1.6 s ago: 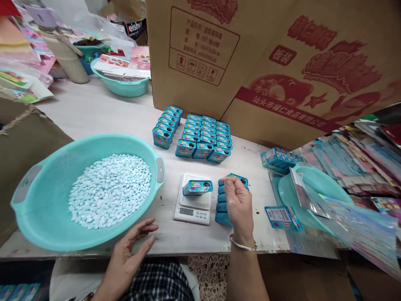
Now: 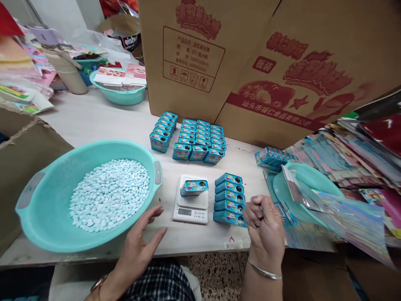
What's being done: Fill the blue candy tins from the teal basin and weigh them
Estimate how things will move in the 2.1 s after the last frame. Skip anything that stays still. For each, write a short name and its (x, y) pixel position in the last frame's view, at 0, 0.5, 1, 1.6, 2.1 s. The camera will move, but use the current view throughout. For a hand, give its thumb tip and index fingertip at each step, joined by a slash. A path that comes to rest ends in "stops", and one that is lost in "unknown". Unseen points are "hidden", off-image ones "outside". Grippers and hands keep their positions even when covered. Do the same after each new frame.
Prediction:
blue candy tin: (194, 187) (205, 204) (231, 227) stops
left hand: (163, 228)/(159, 207) (204, 209)/(213, 201) (221, 232)/(232, 212) (229, 232)/(219, 204) (230, 202)/(213, 181)
right hand: (263, 197)/(255, 204) (240, 242)/(230, 240) (230, 246)/(221, 251) (235, 244)/(224, 236) (226, 243)/(218, 236)

